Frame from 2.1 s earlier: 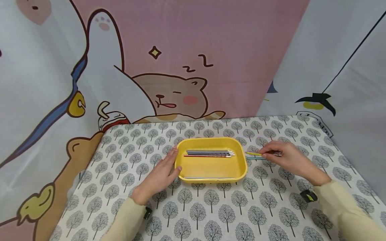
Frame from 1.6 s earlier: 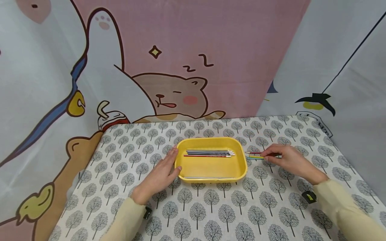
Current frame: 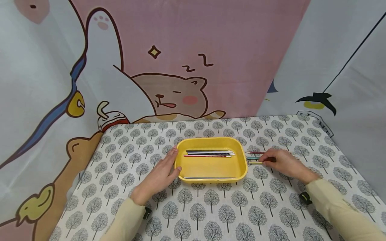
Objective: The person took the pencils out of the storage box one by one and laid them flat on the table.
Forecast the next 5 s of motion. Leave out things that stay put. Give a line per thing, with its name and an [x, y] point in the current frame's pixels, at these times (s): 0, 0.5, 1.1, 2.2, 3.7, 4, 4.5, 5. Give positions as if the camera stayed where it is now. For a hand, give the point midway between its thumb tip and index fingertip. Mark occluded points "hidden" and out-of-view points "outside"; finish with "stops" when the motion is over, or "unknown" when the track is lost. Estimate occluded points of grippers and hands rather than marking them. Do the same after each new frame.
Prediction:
yellow pencil: [261, 163] [261, 163] [261, 163] [272, 164] stops
right hand: [266, 163] [266, 163] [265, 163] [254, 147] [199, 137] [195, 139] [194, 145] [194, 152]

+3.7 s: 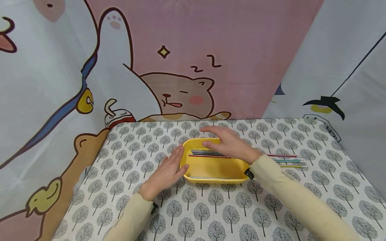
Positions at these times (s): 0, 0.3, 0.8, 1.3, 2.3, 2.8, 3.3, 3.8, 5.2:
pinkish-red pencil: [213, 157] [213, 157] [213, 157] [213, 157] [200, 158] [201, 158] [201, 161] [202, 162] [200, 147]
right hand: [205, 137] [201, 139] [200, 145] [199, 152] [202, 159] [203, 161] [205, 162] [205, 162] [203, 149]

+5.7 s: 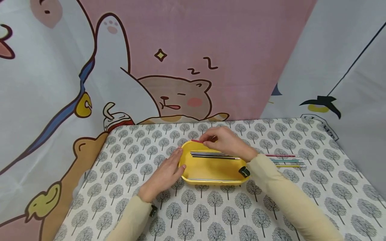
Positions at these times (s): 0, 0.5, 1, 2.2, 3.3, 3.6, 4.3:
pinkish-red pencil: [202, 143] [211, 143] [222, 144] [241, 150] [260, 157] [263, 159] [268, 165]
right hand: [205, 143] [213, 144] [225, 146] [245, 152] [263, 159] [267, 161] [273, 166]

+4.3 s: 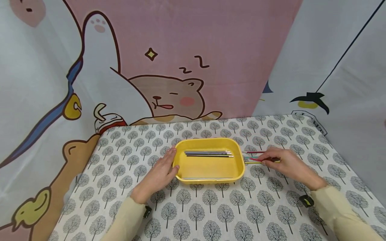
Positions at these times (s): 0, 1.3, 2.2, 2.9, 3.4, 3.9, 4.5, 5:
pinkish-red pencil: [261, 161] [257, 168] [256, 168] [255, 169] [282, 171] stops
right hand: [265, 162] [261, 168] [260, 168] [260, 169] [262, 165] [262, 155] [247, 148] [229, 146]

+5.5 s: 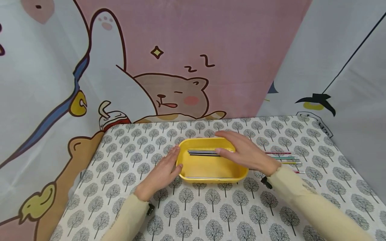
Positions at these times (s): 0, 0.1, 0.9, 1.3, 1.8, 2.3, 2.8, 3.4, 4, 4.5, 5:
black pencil: [212, 155] [212, 155] [212, 155] [212, 155] [212, 155] [199, 154] [200, 155] [201, 158] [202, 160] [201, 158] [202, 152]
right hand: [219, 141] [218, 141] [200, 141] [198, 144] [197, 150] [198, 155] [200, 157] [202, 161] [203, 161] [202, 158] [202, 154]

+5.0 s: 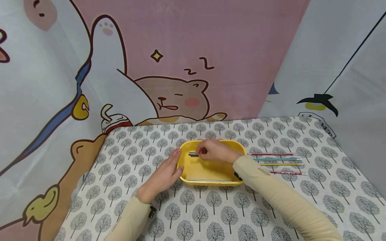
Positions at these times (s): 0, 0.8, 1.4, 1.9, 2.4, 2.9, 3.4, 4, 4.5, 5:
black pencil: [198, 154] [198, 144] [206, 139] [216, 138] [229, 141] [243, 145] [252, 150] [258, 156] [262, 162] [265, 170]
right hand: [203, 156] [202, 145] [209, 140] [220, 140] [233, 142] [247, 146] [255, 151] [263, 157] [267, 163] [269, 171]

